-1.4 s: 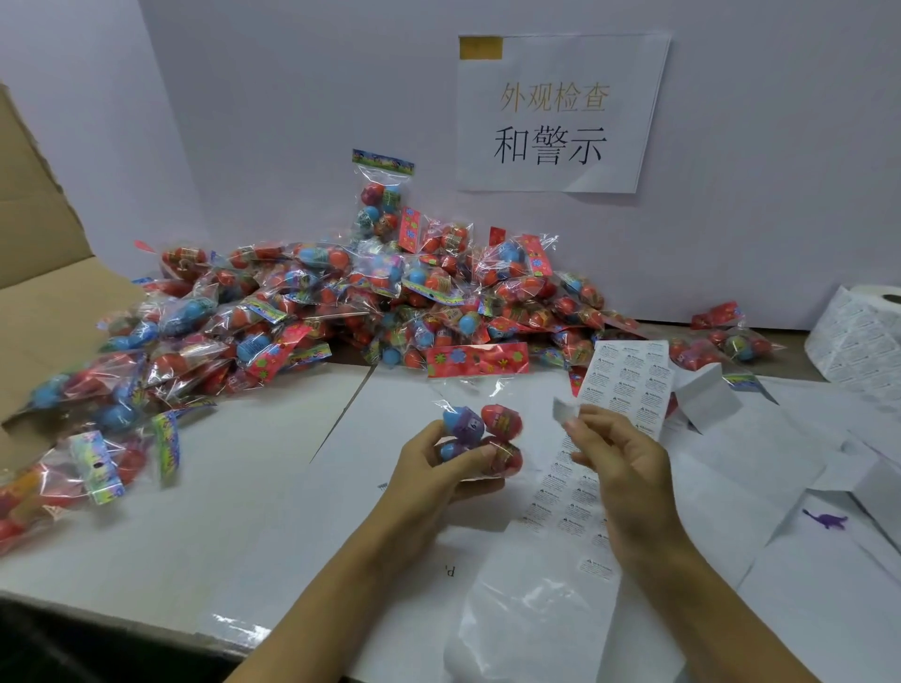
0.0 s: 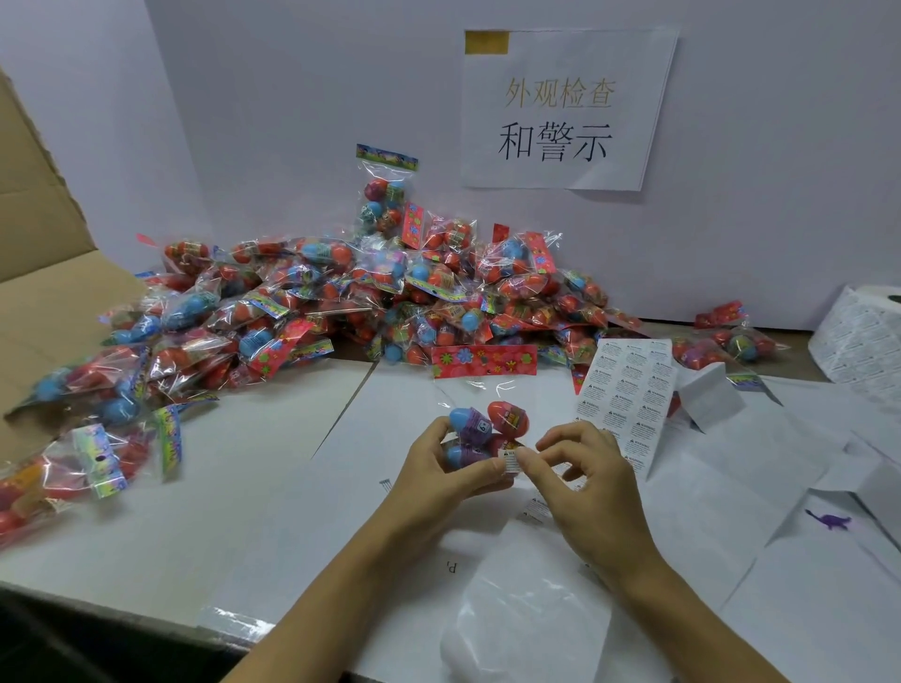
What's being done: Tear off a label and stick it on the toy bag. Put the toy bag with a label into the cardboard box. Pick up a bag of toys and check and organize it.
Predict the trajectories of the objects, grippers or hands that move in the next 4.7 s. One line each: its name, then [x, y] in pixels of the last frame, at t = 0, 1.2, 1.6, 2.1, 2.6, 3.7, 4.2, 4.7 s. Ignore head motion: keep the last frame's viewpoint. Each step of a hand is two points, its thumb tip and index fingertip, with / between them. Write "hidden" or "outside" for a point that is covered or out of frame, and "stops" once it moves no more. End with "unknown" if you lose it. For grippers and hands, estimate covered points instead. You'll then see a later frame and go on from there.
clear bag of red and blue-purple toy eggs with red header: [484, 418] [487, 420] [483, 419] [475, 418] [474, 417] [565, 466] outside hidden
small white warning label: [512, 460] [512, 458] [508, 458] [506, 457] [503, 457] [585, 509] hidden hidden
left hand: [516, 457]/[490, 417] [522, 472]/[493, 419] [519, 465]/[488, 416] [494, 440]/[483, 416] [495, 437]/[480, 412] [546, 503]/[533, 458] unknown
right hand: [517, 455]/[527, 470] [519, 448]/[527, 455] [520, 447]/[519, 456] [507, 460]/[512, 446] [523, 456]/[513, 450] [583, 494]/[594, 483] outside [760, 484]/[761, 498]

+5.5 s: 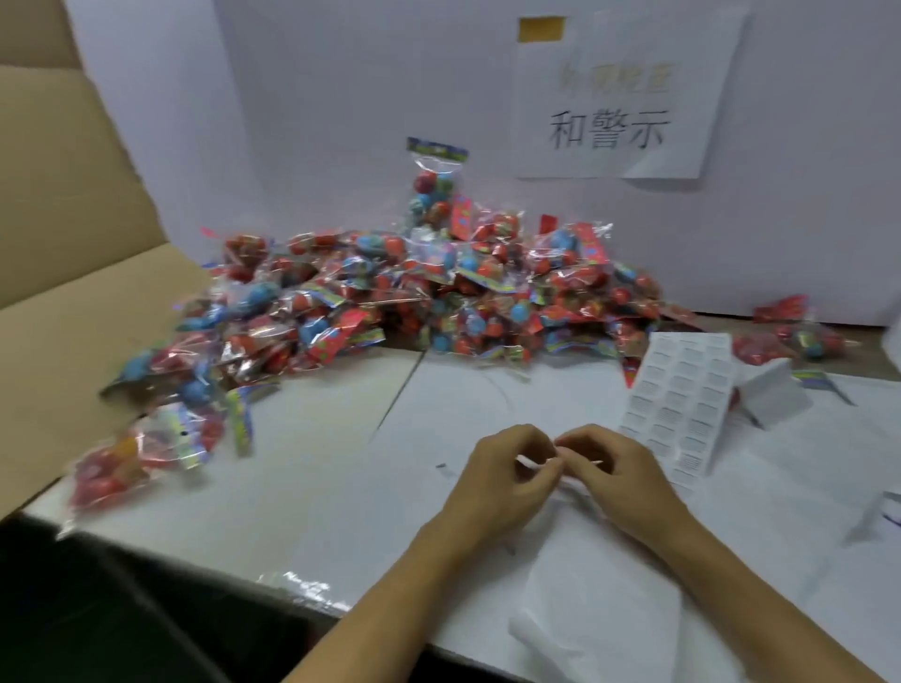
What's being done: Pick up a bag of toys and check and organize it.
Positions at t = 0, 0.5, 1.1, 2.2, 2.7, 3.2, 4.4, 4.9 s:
clear bag of red, orange and blue toy eggs with red header: [324, 339] [324, 339] [326, 329] [589, 439] [566, 417] [574, 447] stops
left hand: [555, 457]/[553, 458] [390, 368]/[382, 365] [352, 359]/[336, 340] [583, 413]/[581, 417] [581, 435]/[562, 393] [566, 427]/[566, 416] [573, 462]/[570, 423] [560, 423]/[557, 415]
right hand: [556, 454]/[553, 453] [559, 462]/[553, 458] [559, 460]/[553, 454] [583, 423]/[576, 426] [570, 411]/[560, 412] [567, 460]/[561, 441] [571, 458]/[576, 453] [581, 439]/[572, 448]

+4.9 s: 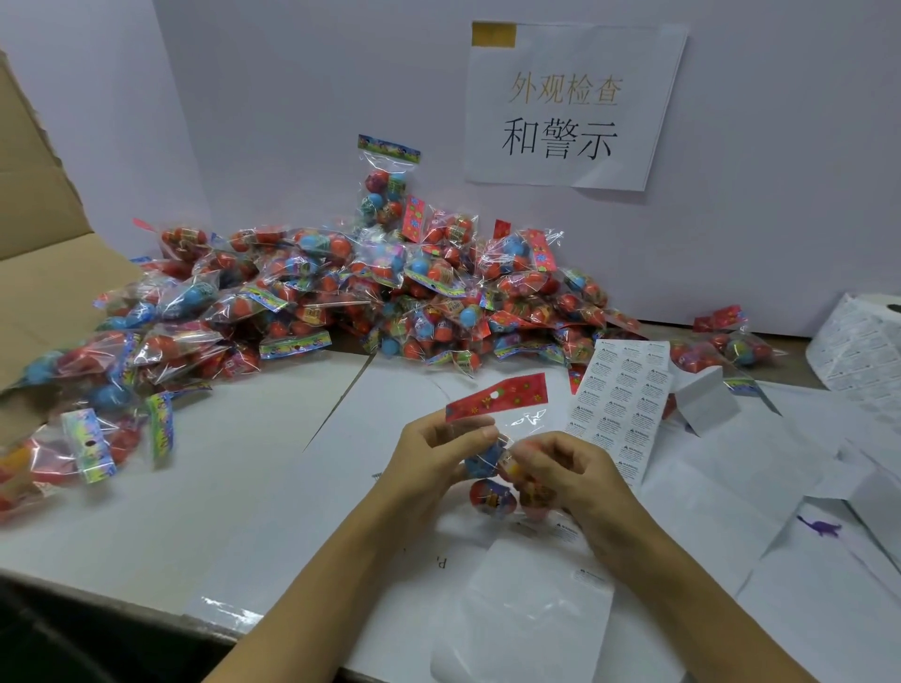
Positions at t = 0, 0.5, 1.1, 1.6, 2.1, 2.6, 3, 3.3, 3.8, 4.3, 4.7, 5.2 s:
clear bag of red, orange and blue toy eggs with red header: [505, 453] [507, 469] [525, 436] [516, 430] [512, 419] [520, 416] [510, 429] [510, 428] [510, 428] [510, 428] [517, 429] [527, 420]
left hand: [495, 430]/[495, 422] [503, 432]/[501, 417] [511, 431]/[516, 439] [499, 418]/[507, 427] [499, 416]/[511, 421] [496, 418]/[486, 412] [497, 425]/[499, 428] [497, 425]/[499, 427] [495, 424]/[499, 427] [495, 425]/[499, 429] [492, 428]/[465, 412] [512, 442]/[491, 409]
right hand: [513, 447]/[507, 456] [509, 456]/[507, 464] [542, 424]/[528, 434] [543, 432]/[539, 420] [511, 450]/[520, 426] [534, 436]/[525, 417] [543, 419]/[519, 420] [542, 418]/[519, 417] [541, 419]/[518, 419] [541, 419]/[517, 422] [539, 423]/[526, 428] [551, 419]/[537, 423]

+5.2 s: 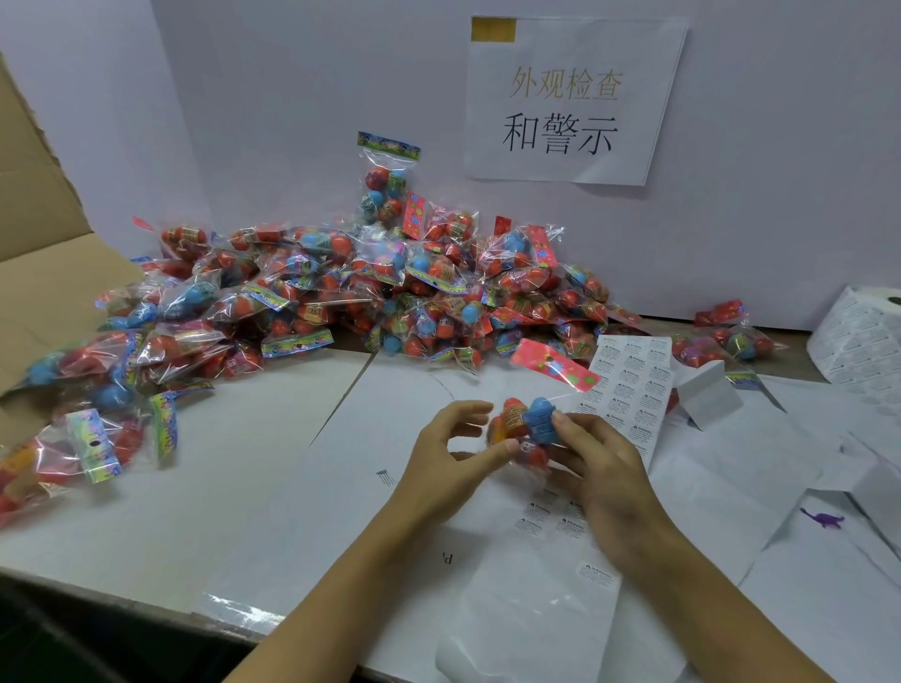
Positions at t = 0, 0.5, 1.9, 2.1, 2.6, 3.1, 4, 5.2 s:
clear bag of red, orange and blue toy eggs with red header: [531, 415] [530, 407] [522, 402] [518, 407] [518, 409] [535, 419] [519, 475] [527, 467]
left hand: [516, 438]/[494, 405] [524, 453]/[515, 441] [497, 468]/[512, 439] [522, 455]/[517, 435] [504, 459]/[513, 446] [499, 436]/[517, 434] [510, 440]/[507, 451] [508, 431]/[511, 428]
right hand: [555, 414]/[541, 419] [524, 430]/[513, 435] [557, 446]/[529, 462] [522, 451]/[551, 481] [534, 452]/[523, 478] [551, 471]/[524, 491] [531, 434]/[514, 455] [542, 433]/[528, 435]

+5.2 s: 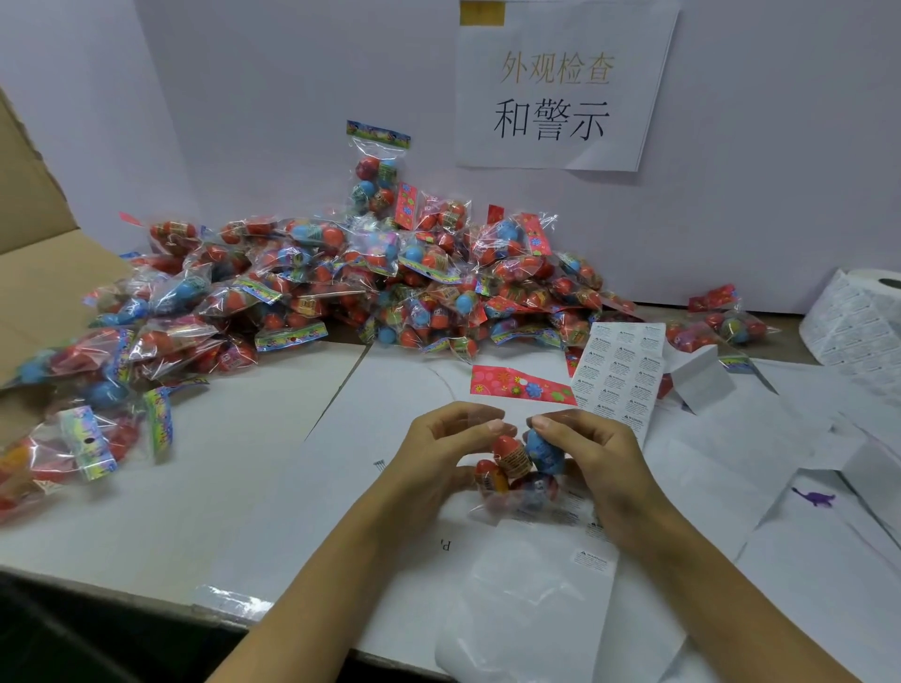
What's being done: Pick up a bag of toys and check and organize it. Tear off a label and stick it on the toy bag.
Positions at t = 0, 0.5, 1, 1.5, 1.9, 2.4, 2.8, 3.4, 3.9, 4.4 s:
clear bag of red, orange and blue toy eggs with red header: [520, 451] [521, 442] [445, 424] [419, 416] stops
small white warning label: hidden hidden hidden hidden hidden hidden hidden [512, 449] [512, 452] [575, 408]
long white strip of labels: [570, 479] [570, 479] [570, 479] [557, 478] [535, 426] [524, 420] [506, 418] [498, 429] [499, 430] [516, 429]
left hand: [503, 418]/[507, 416] [502, 427]/[490, 400] [465, 413]/[441, 385] [545, 524]/[522, 472] [497, 432]/[495, 427] [522, 429]/[496, 450] [509, 460]/[508, 409] [512, 463]/[510, 415] [508, 468]/[504, 407] [518, 466]/[476, 378]
right hand: [537, 419]/[523, 423] [545, 406]/[526, 415] [556, 398]/[546, 414] [569, 397]/[557, 410] [552, 408]/[565, 401] [559, 404]/[560, 399] [535, 431]/[552, 425] [516, 450]/[518, 448] [510, 455]/[517, 457] [587, 400]/[585, 407]

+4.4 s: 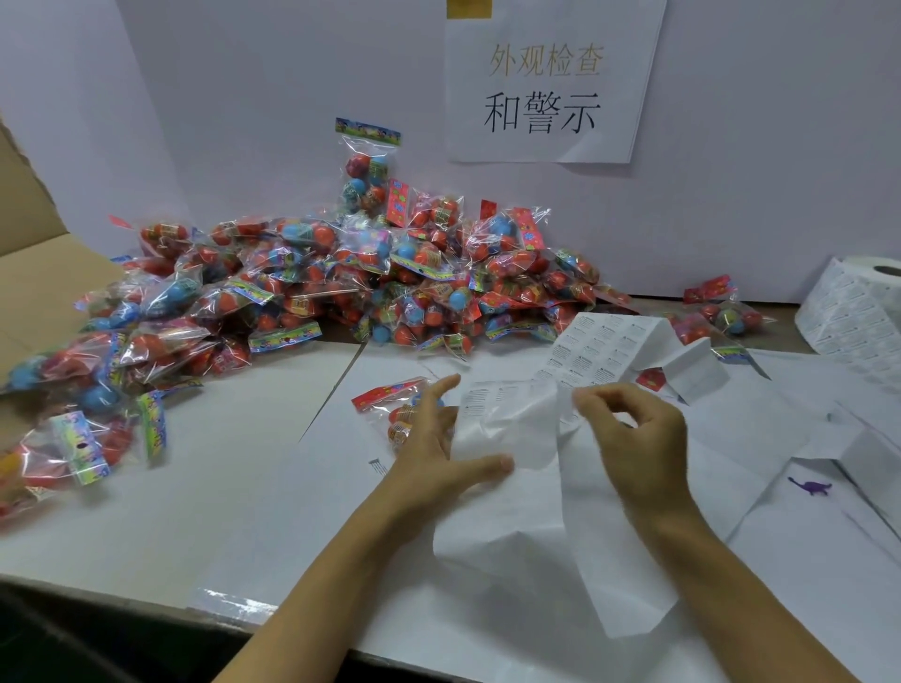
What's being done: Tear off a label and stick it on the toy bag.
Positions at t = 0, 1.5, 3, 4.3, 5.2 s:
clear bag of red, orange and blue toy eggs with red header: [401, 413] [420, 420] [507, 418] [474, 398] [474, 397]
small white warning label: [569, 403] [546, 349] [594, 342] [508, 436] [506, 438]
long white strip of labels: [510, 425] [543, 492] stops
left hand: [513, 462]/[469, 374] [460, 444]/[456, 406] [525, 463]/[510, 424] [510, 446]/[485, 404] [505, 429]/[484, 406]
right hand: [581, 394]/[579, 401] [525, 422]/[551, 355] [543, 404]/[600, 343] [516, 433]/[519, 435] [512, 424]/[522, 416]

